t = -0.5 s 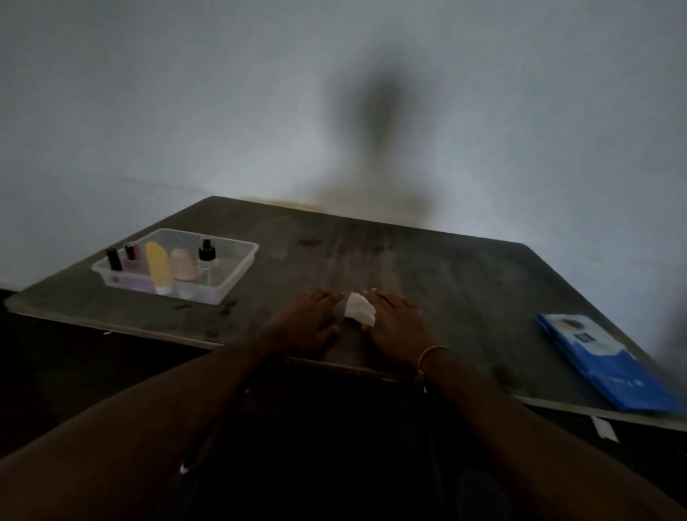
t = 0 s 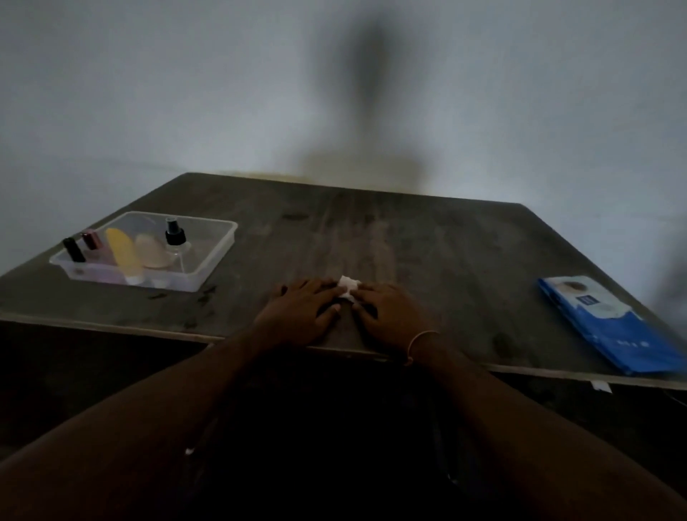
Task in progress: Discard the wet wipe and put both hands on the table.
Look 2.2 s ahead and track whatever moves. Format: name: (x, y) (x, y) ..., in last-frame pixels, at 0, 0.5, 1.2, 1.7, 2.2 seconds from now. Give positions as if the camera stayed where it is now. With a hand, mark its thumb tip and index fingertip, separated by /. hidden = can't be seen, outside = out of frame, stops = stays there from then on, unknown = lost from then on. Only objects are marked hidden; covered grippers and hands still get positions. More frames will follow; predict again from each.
folded white wet wipe: (349, 288) (398, 299) (537, 318) (545, 324) (545, 324)
left hand: (339, 306)/(345, 284) (340, 306)/(343, 282) (342, 306)/(343, 288) (340, 302)/(329, 262) (339, 303)/(335, 279)
right hand: (353, 305)/(352, 298) (408, 314)/(404, 306) (543, 337)/(545, 331) (411, 303)/(422, 276) (345, 305)/(353, 281)

